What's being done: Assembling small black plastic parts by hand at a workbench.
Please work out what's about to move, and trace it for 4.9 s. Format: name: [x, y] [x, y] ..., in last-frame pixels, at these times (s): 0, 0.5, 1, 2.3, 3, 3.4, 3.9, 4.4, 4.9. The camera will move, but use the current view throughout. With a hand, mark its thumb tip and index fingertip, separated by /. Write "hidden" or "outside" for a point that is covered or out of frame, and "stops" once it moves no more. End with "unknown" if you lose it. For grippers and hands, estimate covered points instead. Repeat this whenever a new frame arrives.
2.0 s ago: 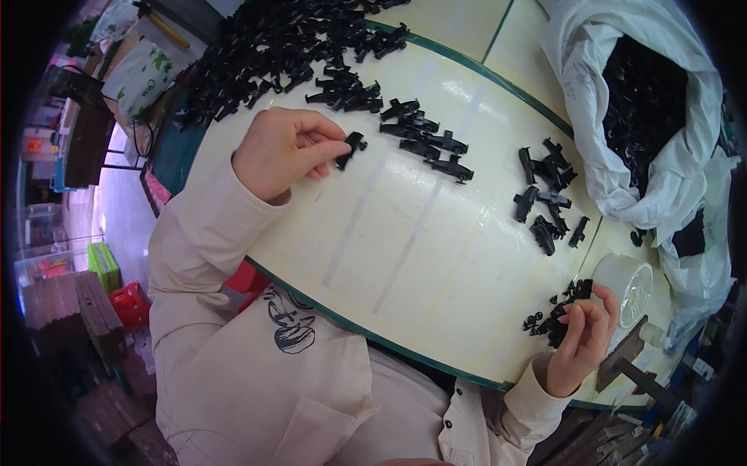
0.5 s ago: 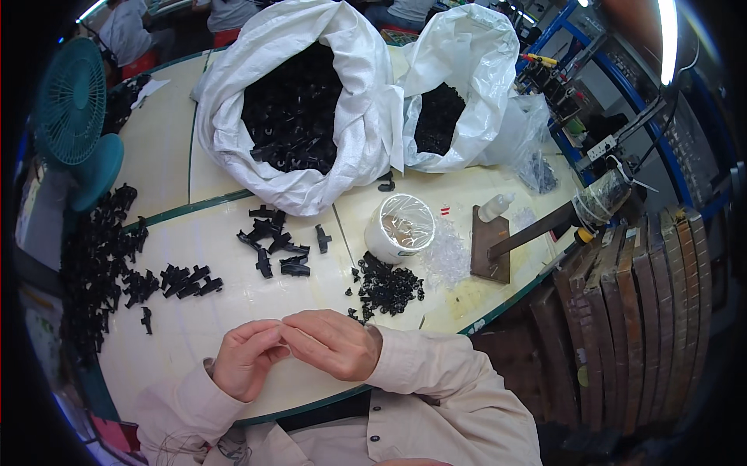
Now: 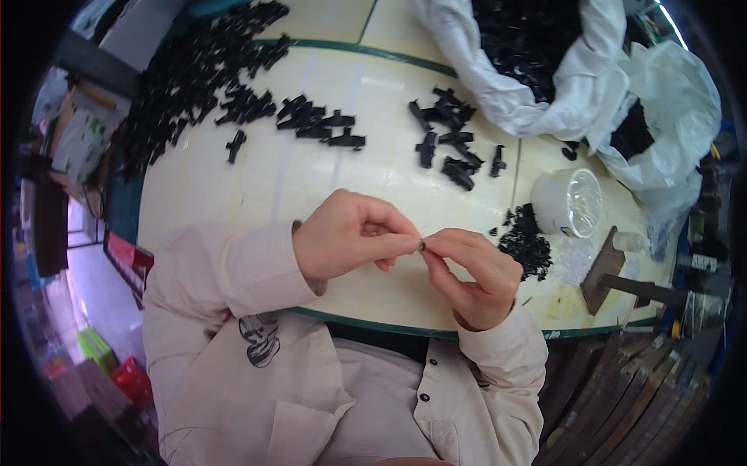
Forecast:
black plastic clip: [427, 148] [427, 148] [409, 158] [396, 227] [399, 241] [399, 242] [401, 242] [340, 180] [327, 172]
small black plastic pin: [421, 245] [428, 248] [579, 223] [427, 236] [417, 237] [413, 235] [412, 236] [352, 176] [347, 175]
left hand: [413, 244]/[413, 245] [418, 243]/[414, 234] [409, 162]/[394, 147] [391, 235]/[417, 199] [393, 239]/[420, 225] [393, 240]/[422, 228] [396, 242]/[418, 227] [332, 182]/[336, 167] [367, 215]/[376, 203]
right hand: [430, 256]/[432, 241] [440, 261]/[444, 247] [579, 232]/[587, 227] [434, 249]/[439, 233] [425, 252]/[431, 233] [421, 253]/[426, 234] [418, 254]/[423, 234] [494, 245]/[503, 230] [454, 264]/[454, 256]

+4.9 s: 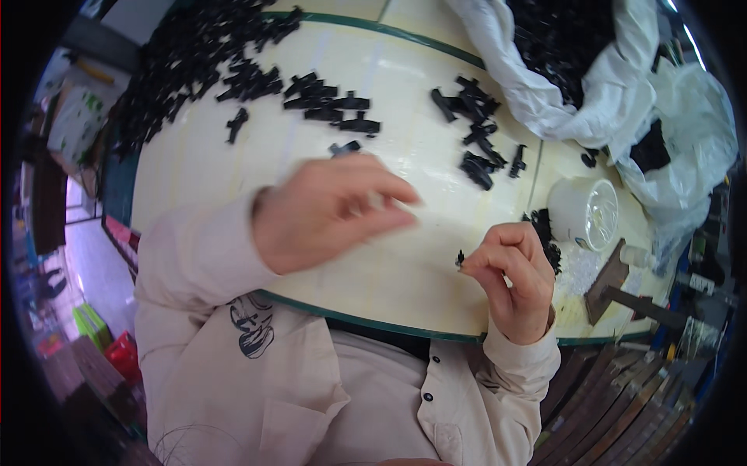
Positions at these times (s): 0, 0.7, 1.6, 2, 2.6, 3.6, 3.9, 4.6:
black plastic clip: [476, 175] [476, 175] [467, 200] [454, 219] [429, 228] [418, 242] [423, 247] [420, 249]
small black plastic pin: [461, 259] [439, 235] [595, 225] [592, 259] [508, 254] [454, 246] [449, 241] [434, 240]
left hand: [384, 206]/[395, 193] [433, 233]/[436, 240] [444, 206]/[463, 194] [433, 224]/[471, 200] [429, 242]/[438, 222] [419, 230]/[434, 231] [421, 235]/[442, 229] [419, 238]/[438, 231]
right hand: [470, 265]/[472, 257] [447, 259]/[448, 240] [595, 236]/[602, 232] [586, 267]/[599, 259] [503, 263]/[516, 252] [458, 259]/[471, 244] [452, 257]/[462, 242] [442, 258]/[449, 241]

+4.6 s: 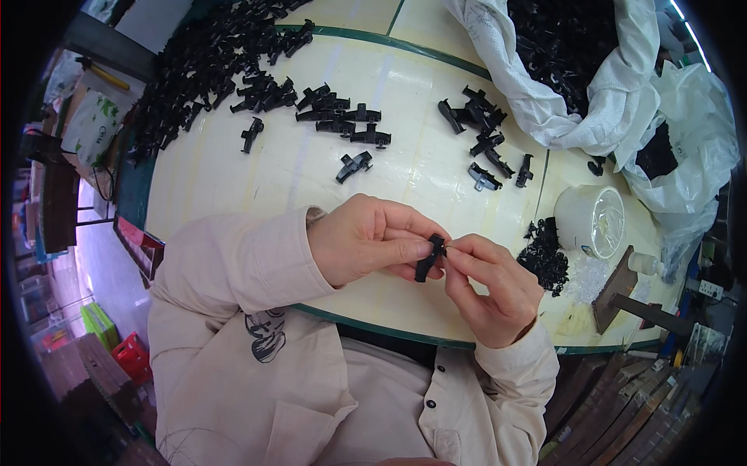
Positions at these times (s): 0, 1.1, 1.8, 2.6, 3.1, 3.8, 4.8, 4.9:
black plastic clip: [428, 257] [292, 167] hidden hidden hidden hidden hidden hidden
small black plastic pin: [442, 249] [302, 166] hidden hidden hidden hidden hidden hidden
bunch of black plastic clips: [340, 116] [340, 116] [360, 60] [324, 18] [323, 21] outside hidden hidden
left hand: [428, 247]/[447, 241] [296, 183]/[280, 157] [374, 85]/[390, 67] [408, 98]/[402, 32] [346, 58]/[306, 9] [358, 8]/outside [535, 229]/[542, 205] [539, 231]/[543, 207]
right hand: [450, 267]/[457, 250] [462, 254]/[466, 238] [442, 259]/[443, 248] [437, 266]/[438, 256] [432, 267]/[435, 257] [430, 280]/[434, 268] [549, 263]/[560, 254] [550, 267]/[561, 259]

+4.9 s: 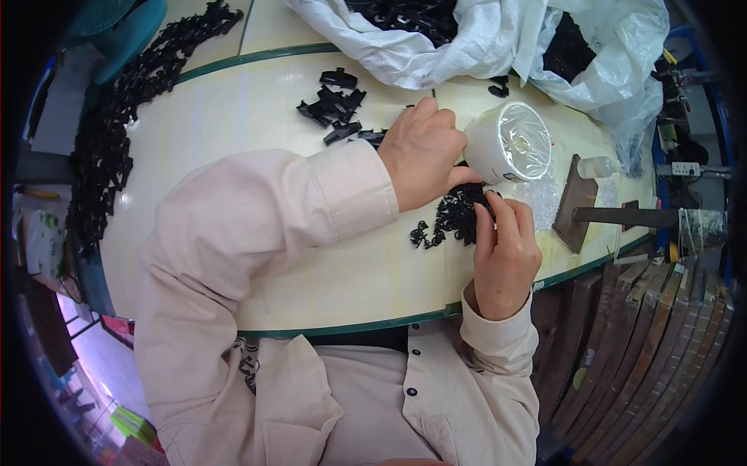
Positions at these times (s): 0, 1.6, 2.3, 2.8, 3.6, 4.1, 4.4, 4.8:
black plastic clip: hidden [332, 175] [332, 180] [346, 199] [334, 212] [305, 237] [290, 247] hidden
small black plastic pin: hidden hidden hidden hidden [371, 211] [347, 232] [333, 245] [349, 240]
left hand: [459, 177]/[454, 152] [325, 182]/[328, 178] [356, 165]/[352, 175] [380, 207]/[373, 201] [366, 220]/[366, 216] [337, 248]/[339, 241] [325, 255]/[330, 244] [304, 261]/[327, 241]
right hand: [482, 210]/[492, 197] [469, 206]/[481, 195] [474, 174]/[481, 168] [390, 207]/[391, 178] [379, 227]/[367, 207] [355, 250]/[341, 241] [349, 256]/[338, 241] [359, 246]/[348, 231]

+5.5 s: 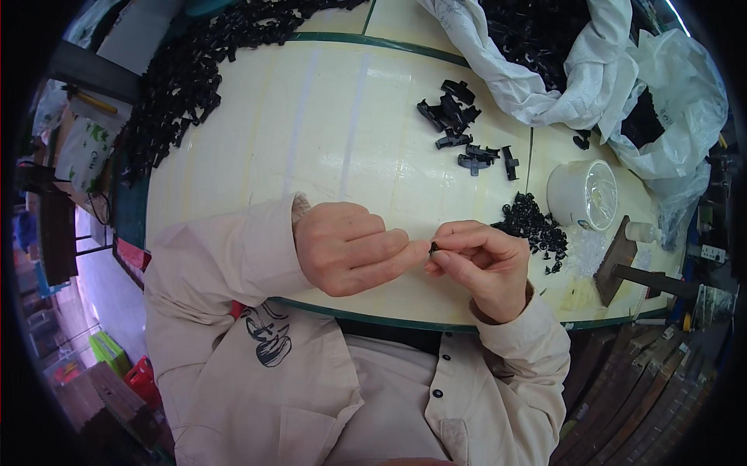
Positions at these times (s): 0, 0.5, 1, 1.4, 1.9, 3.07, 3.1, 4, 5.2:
black plastic clip: hidden [375, 216] [394, 210] [391, 220] [411, 218] [415, 230] [415, 229] [368, 170] [331, 115]
small black plastic pin: [433, 247] [535, 225] [598, 214] [592, 203] [456, 225] [429, 222] [429, 222] [378, 161] [342, 108]
left hand: [377, 255]/[415, 246] [387, 242]/[389, 223] [385, 214]/[401, 216] [384, 219]/[402, 215] [407, 217]/[427, 206] [411, 224]/[430, 223] [411, 224]/[430, 223] [357, 170]/[363, 163] [430, 258]/[442, 253]
right hand: [440, 261]/[438, 243] [536, 239]/[545, 226] [600, 224]/[607, 219] [595, 214]/[602, 208] [461, 240]/[468, 223] [443, 237]/[441, 221] [442, 237]/[441, 221] [504, 219]/[516, 200] [457, 250]/[449, 246]

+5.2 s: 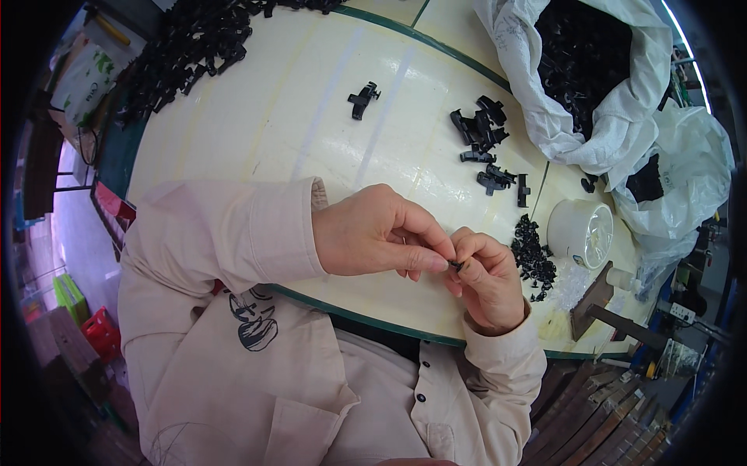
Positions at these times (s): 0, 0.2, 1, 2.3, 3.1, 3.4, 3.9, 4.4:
black plastic clip: [523, 190] [523, 190] [523, 190] [435, 250] [432, 236] [431, 241] [427, 242] [403, 207]
small black plastic pin: [455, 264] [453, 261] [442, 254] [597, 250] [453, 237] [446, 239] [437, 236] [408, 201]
left hand: [436, 268]/[447, 264] [434, 265]/[444, 254] [402, 256]/[431, 251] [418, 251]/[423, 246] [430, 224]/[442, 221] [427, 230]/[442, 227] [424, 232]/[438, 227] [394, 199]/[406, 192]
right hand: [462, 264]/[455, 259] [464, 257]/[451, 254] [447, 266]/[446, 250] [594, 261]/[602, 255] [458, 251]/[465, 234] [457, 256]/[461, 239] [448, 256]/[452, 238] [481, 244]/[495, 228]

